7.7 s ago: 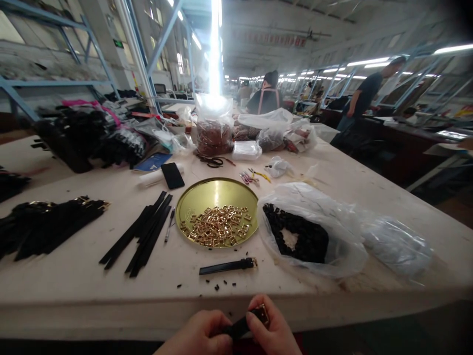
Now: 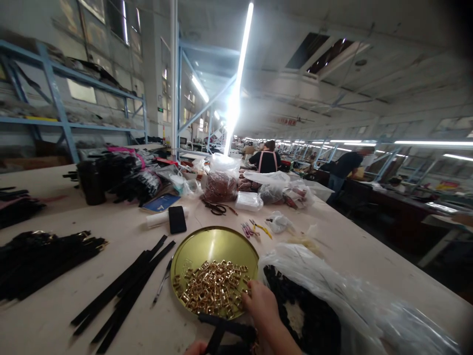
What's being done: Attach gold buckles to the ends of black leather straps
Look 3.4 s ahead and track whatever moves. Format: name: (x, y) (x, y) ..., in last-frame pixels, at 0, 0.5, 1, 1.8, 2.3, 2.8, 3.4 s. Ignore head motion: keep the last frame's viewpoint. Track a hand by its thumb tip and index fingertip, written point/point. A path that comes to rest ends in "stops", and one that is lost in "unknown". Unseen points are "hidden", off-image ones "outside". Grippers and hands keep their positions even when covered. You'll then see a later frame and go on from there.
black leather strap: hidden hidden (216, 343) outside outside outside outside
gold buckle: hidden hidden (228, 349) (240, 354) outside outside outside
right hand: (249, 293)/(248, 291) (249, 297)/(247, 297) (234, 349)/outside (248, 350)/outside outside outside outside

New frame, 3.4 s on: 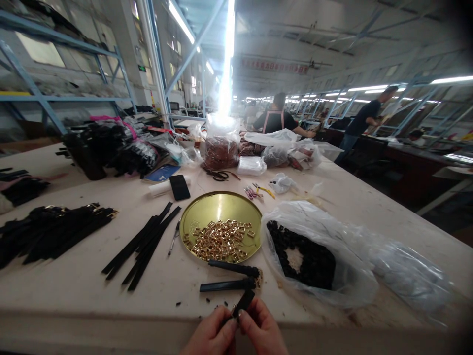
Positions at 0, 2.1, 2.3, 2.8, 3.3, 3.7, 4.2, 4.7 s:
black leather strap: (238, 313) (235, 293) (234, 299) (234, 320) (234, 312) (233, 313) (234, 321) (231, 321)
gold buckle: (231, 316) hidden hidden hidden hidden hidden (239, 309) (241, 309)
left hand: (240, 318)/(235, 332) (243, 294)/(241, 301) (238, 299)/(240, 304) (236, 319)/(240, 326) (235, 317)/(234, 303) (236, 311)/(237, 320) (238, 317)/(243, 325) (237, 322)/(237, 330)
right hand: (240, 309)/(239, 310) (263, 295)/(258, 278) (260, 291)/(246, 288) (246, 305)/(234, 315) (239, 309)/(239, 308) (246, 310)/(238, 314) (248, 309)/(242, 312) (249, 311)/(246, 315)

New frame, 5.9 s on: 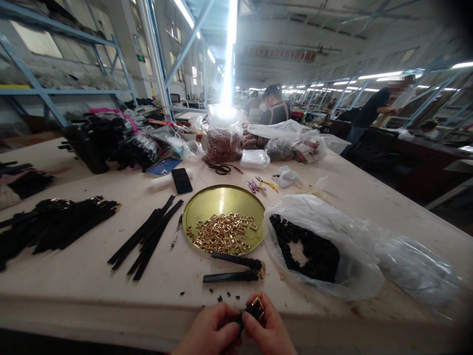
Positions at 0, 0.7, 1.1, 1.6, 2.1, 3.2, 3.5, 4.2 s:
black leather strap: (241, 319) (244, 334) (243, 336) (240, 338) (244, 335) (240, 333) (241, 330) (241, 328)
gold buckle: (258, 307) (263, 324) (264, 325) (263, 326) (265, 328) (265, 320) (264, 322) (261, 322)
left hand: (235, 331)/(240, 326) (237, 346)/(241, 341) (236, 342)/outside (235, 347)/outside (241, 345)/outside (236, 350)/outside (240, 343)/outside (237, 335)/(236, 353)
right hand: (242, 313)/(248, 308) (247, 334)/(250, 331) (249, 334)/(250, 331) (254, 339)/(251, 334) (252, 335)/(252, 332) (252, 322)/(251, 320) (253, 324)/(250, 322) (253, 324)/(244, 315)

